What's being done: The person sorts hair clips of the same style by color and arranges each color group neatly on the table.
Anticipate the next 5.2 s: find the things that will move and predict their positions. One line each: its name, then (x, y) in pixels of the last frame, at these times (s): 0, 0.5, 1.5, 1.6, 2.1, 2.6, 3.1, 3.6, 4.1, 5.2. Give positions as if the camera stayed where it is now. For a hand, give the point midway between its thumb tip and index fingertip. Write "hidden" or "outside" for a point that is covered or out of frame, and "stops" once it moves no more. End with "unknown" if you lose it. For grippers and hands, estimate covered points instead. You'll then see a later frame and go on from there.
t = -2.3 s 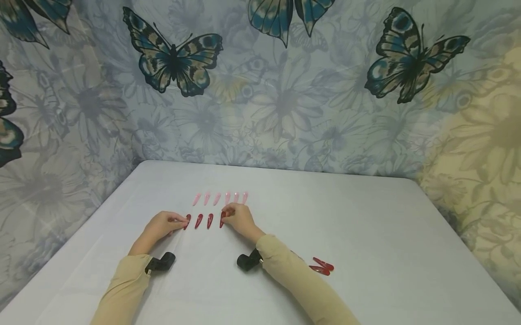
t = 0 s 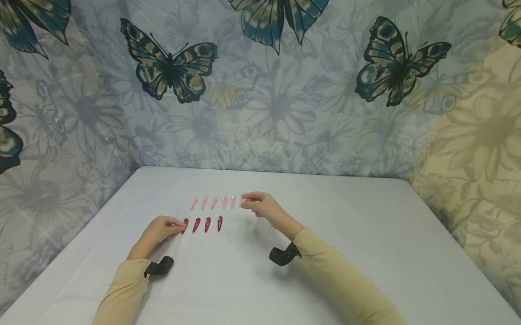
red snap hair clip: (320, 263) (320, 263) (320, 263) (320, 263) (320, 263) (321, 263) (324, 257) (324, 248) (326, 253) (321, 246)
right hand: (249, 200) (274, 187) (324, 223) (326, 229) (330, 254) (332, 266) (333, 264) (331, 249) (335, 255) (327, 247)

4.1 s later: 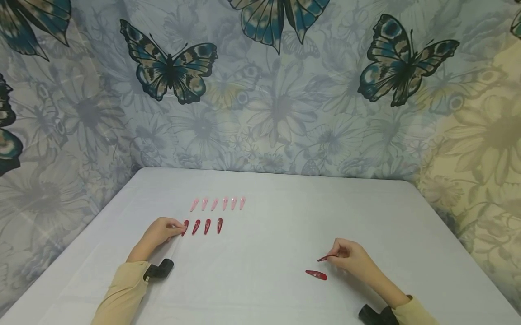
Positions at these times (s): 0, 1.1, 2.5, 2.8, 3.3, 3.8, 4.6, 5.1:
red snap hair clip: (327, 257) (322, 250) (260, 223) (246, 226) (233, 224) stops
right hand: (336, 259) (328, 251) (265, 223) (253, 227) (243, 225) (238, 225) stops

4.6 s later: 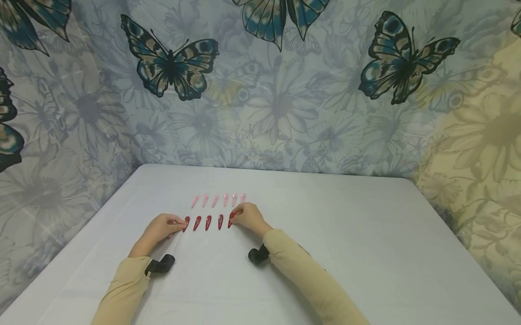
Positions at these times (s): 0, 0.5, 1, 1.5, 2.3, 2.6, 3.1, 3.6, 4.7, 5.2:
right hand: (238, 219) (238, 220) (242, 217) (262, 213) (302, 240) (315, 256) (327, 274) (326, 271) (323, 262) (328, 259)

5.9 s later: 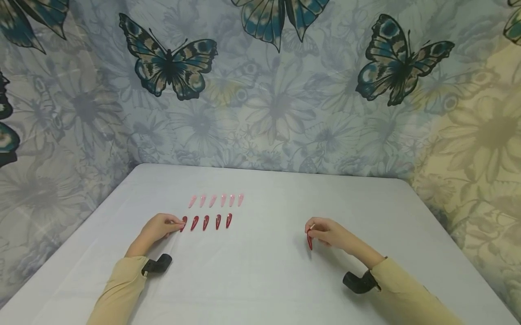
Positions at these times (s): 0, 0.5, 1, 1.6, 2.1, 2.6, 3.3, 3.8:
red snap hair clip: (309, 239) (295, 236) (269, 229) (247, 221) (240, 219) stops
right hand: (314, 234) (299, 230) (275, 225) (254, 219) (247, 216) stops

